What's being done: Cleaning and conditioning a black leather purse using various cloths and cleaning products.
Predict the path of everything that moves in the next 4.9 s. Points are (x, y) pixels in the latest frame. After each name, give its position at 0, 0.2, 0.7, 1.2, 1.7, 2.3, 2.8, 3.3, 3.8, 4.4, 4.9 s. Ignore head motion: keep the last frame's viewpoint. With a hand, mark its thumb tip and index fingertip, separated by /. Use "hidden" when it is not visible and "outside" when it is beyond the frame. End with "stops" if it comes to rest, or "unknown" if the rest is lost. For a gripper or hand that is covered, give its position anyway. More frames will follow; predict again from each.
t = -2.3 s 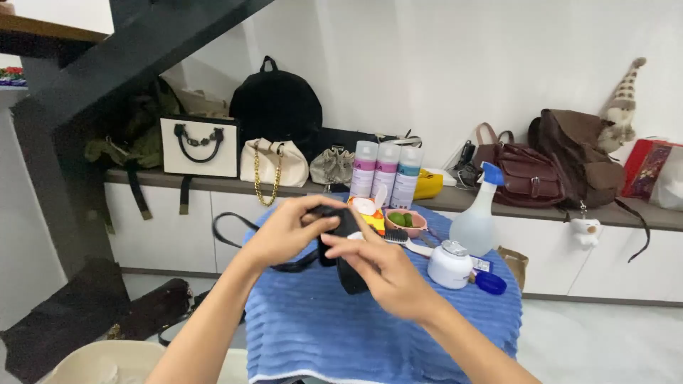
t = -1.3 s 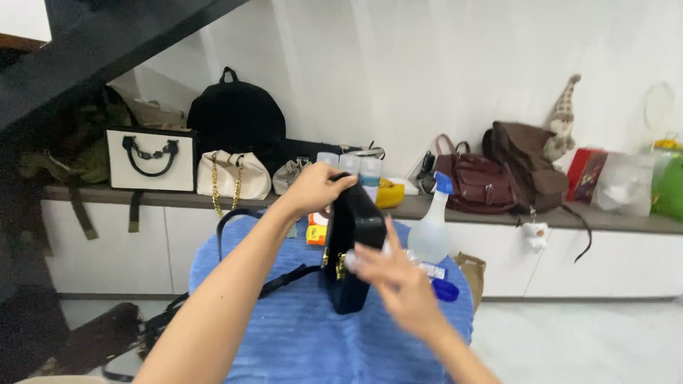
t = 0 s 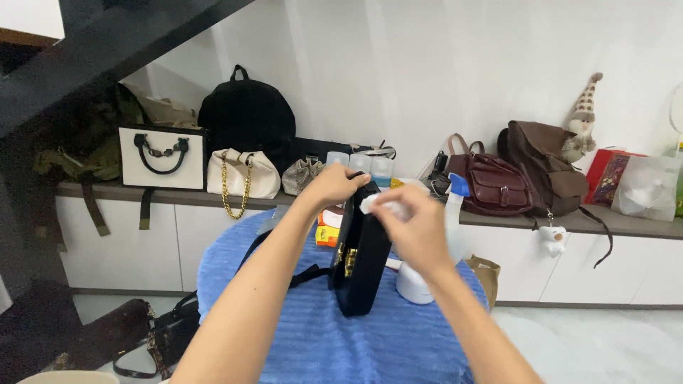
black leather purse: (361, 253) (359, 253) (359, 243) (362, 242) (365, 241) (345, 237) (338, 272) (338, 268) (324, 231) (359, 293) (359, 304)
white wipe: (374, 204) (376, 208) (364, 303) (357, 283) (363, 313) (382, 308) (339, 275) (332, 282) (403, 257) (432, 252) (449, 268)
left hand: (367, 175)/(361, 181) (369, 177)/(364, 183) (357, 173)/(348, 180) (365, 173)/(352, 189) (369, 265)/(333, 173) (351, 208)/(308, 195) (339, 232)/(343, 256) (334, 231)/(340, 260) (354, 217)/(324, 158) (383, 303)/(395, 281) (407, 225)/(399, 215)
right hand: (369, 205)/(375, 204) (373, 217)/(375, 215) (360, 306)/(360, 308) (371, 287)/(363, 280) (370, 315)/(368, 310) (381, 306)/(381, 288) (356, 280)/(340, 275) (331, 303)/(328, 290) (412, 257)/(412, 243) (451, 234)/(442, 230) (470, 257)/(463, 249)

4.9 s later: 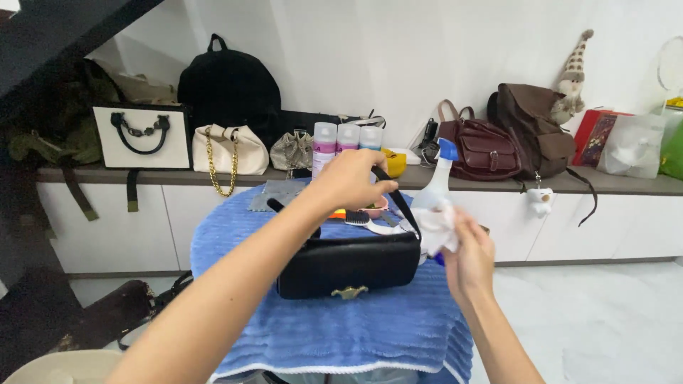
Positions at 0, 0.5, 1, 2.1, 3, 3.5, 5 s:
black leather purse: (349, 266) (327, 259) (323, 259) (341, 259) (345, 257) (341, 256) (344, 288)
white wipe: (435, 227) (367, 219) (355, 225) (385, 174) (396, 215) (347, 193) (238, 148)
left hand: (392, 187)/(385, 178) (394, 177)/(383, 180) (372, 178)/(370, 170) (379, 180)/(379, 170) (386, 212)/(395, 205) (336, 190)/(350, 192) (228, 161)/(246, 154)
right hand: (455, 215)/(448, 208) (381, 247)/(367, 209) (378, 231)/(367, 216) (387, 187)/(382, 173) (399, 208)/(391, 201) (403, 212)/(398, 205) (365, 138)/(369, 141)

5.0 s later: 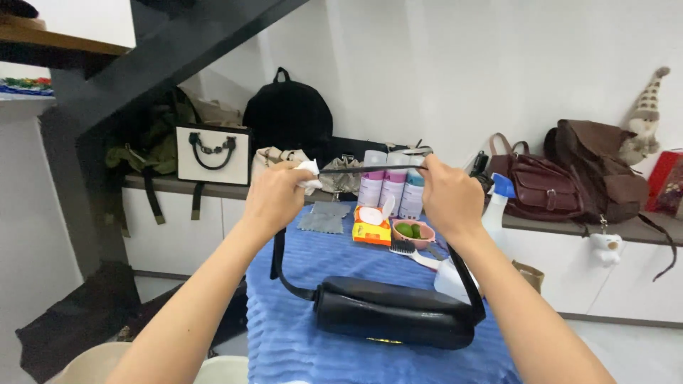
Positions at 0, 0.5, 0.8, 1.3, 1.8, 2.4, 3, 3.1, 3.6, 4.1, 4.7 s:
black leather purse: (395, 314) (391, 327) (393, 331) (394, 329) (397, 310) (409, 300) (401, 295) (399, 299) (394, 327) (366, 293) (366, 293)
white wipe: (308, 174) (301, 181) (326, 197) (316, 241) (329, 206) (318, 186) (332, 222) (341, 233) (155, 286) hidden hidden
left hand: (299, 184)/(314, 179) (301, 180)/(309, 182) (336, 218)/(344, 208) (317, 258)/(330, 253) (333, 224)/(348, 219) (307, 177)/(318, 162) (339, 213)/(344, 222) (335, 225)/(343, 224) (158, 279)/(157, 274) (110, 315)/(100, 302) (340, 234)/(329, 231)
right hand: (424, 172)/(428, 175) (350, 192)/(346, 191) (341, 192)/(344, 199) (376, 183)/(381, 189) (358, 220)/(341, 175) (390, 175)/(387, 176) (363, 199)/(358, 198) (362, 210)/(362, 209) (346, 304)/(343, 272) (379, 330)/(368, 276) (363, 234)/(367, 226)

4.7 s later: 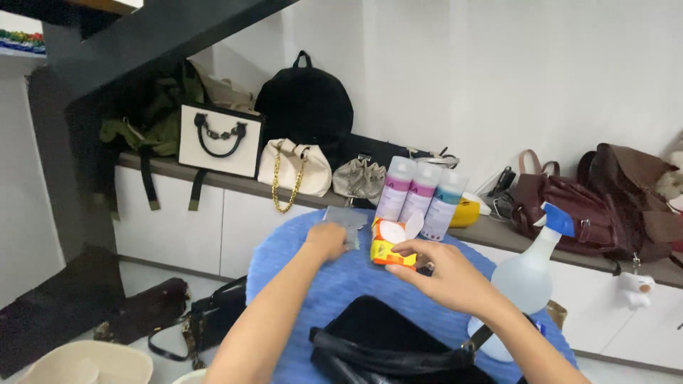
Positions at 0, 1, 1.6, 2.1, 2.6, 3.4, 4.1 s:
green and gray cloth: (346, 223) (416, 248) (423, 256) (414, 246) (435, 244) (437, 242) (432, 244)
pink and gray cloth: hidden hidden (359, 220) (368, 213) (358, 231) (345, 249) (352, 222)
left hand: (350, 249)/(338, 244) (388, 196)/(387, 206) (345, 226)/(349, 227) (361, 201)/(365, 194) (357, 220)/(362, 212) (351, 240)/(333, 233) (359, 220)/(341, 210)
right hand: (390, 268)/(392, 255) (423, 217)/(422, 248) (428, 221)/(439, 251) (416, 229)/(418, 231) (434, 229)/(426, 235) (431, 223)/(425, 229) (410, 235)/(419, 237)

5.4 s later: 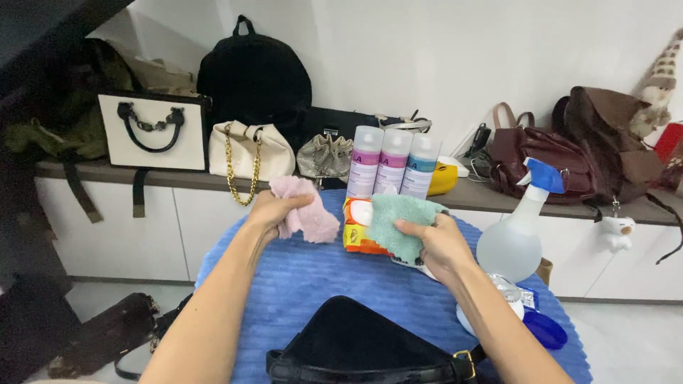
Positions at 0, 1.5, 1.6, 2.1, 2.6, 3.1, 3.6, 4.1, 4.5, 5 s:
black leather purse: (363, 345) (363, 345) (363, 345) (363, 345) (363, 345) (363, 345) (363, 345) (363, 345) outside outside
green and gray cloth: (400, 224) (397, 221) (398, 219) (390, 221) (391, 210) (353, 206) (386, 215) (374, 221) (356, 317) (411, 314)
pink and gray cloth: (305, 210) (356, 190) (345, 190) hidden hidden hidden hidden hidden hidden hidden
left hand: (320, 199)/(303, 194) (330, 182)/(322, 178) (325, 191)/(322, 185) (346, 220)/(333, 204) (373, 202)/(376, 214) (355, 210)/(351, 196) (385, 209)/(359, 177) (373, 196)/(375, 203) (354, 247)/(363, 300) (462, 261)/(444, 323)
right hand: (385, 219)/(392, 212) (395, 210)/(392, 210) (393, 213)/(393, 208) (386, 224)/(390, 212) (378, 215)/(385, 208) (399, 195)/(440, 164) (400, 196)/(386, 201) (397, 283)/(384, 223) outside/(441, 379) (433, 220)/(434, 224)

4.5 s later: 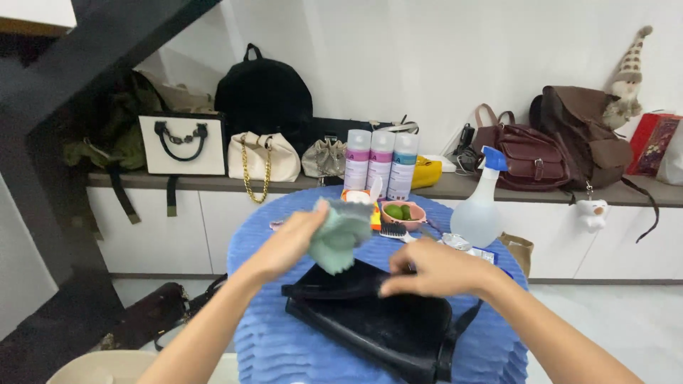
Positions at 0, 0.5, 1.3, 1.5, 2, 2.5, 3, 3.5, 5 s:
black leather purse: (371, 320) (374, 314) (374, 321) (373, 320) (377, 321) (379, 313) (377, 311) (375, 308) (359, 279)
green and gray cloth: (339, 237) (371, 228) (290, 278) (286, 240) (341, 262) (287, 294) (215, 216) (297, 288) (277, 259)
left hand: (336, 190)/(345, 230) (398, 192)/(392, 234) (289, 270)/(301, 279) (289, 228)/(308, 229) (352, 219)/(357, 233) (282, 248)/(292, 266) (170, 179)/(217, 184) (278, 231)/(274, 274) (258, 222)/(266, 251)
right hand: (384, 291)/(403, 289) (388, 176)/(392, 181) (394, 179)/(407, 209) (379, 191)/(391, 223) (380, 170)/(387, 199) (385, 188)/(394, 205) (306, 199)/(345, 238) (277, 189)/(324, 219) (370, 245)/(365, 215)

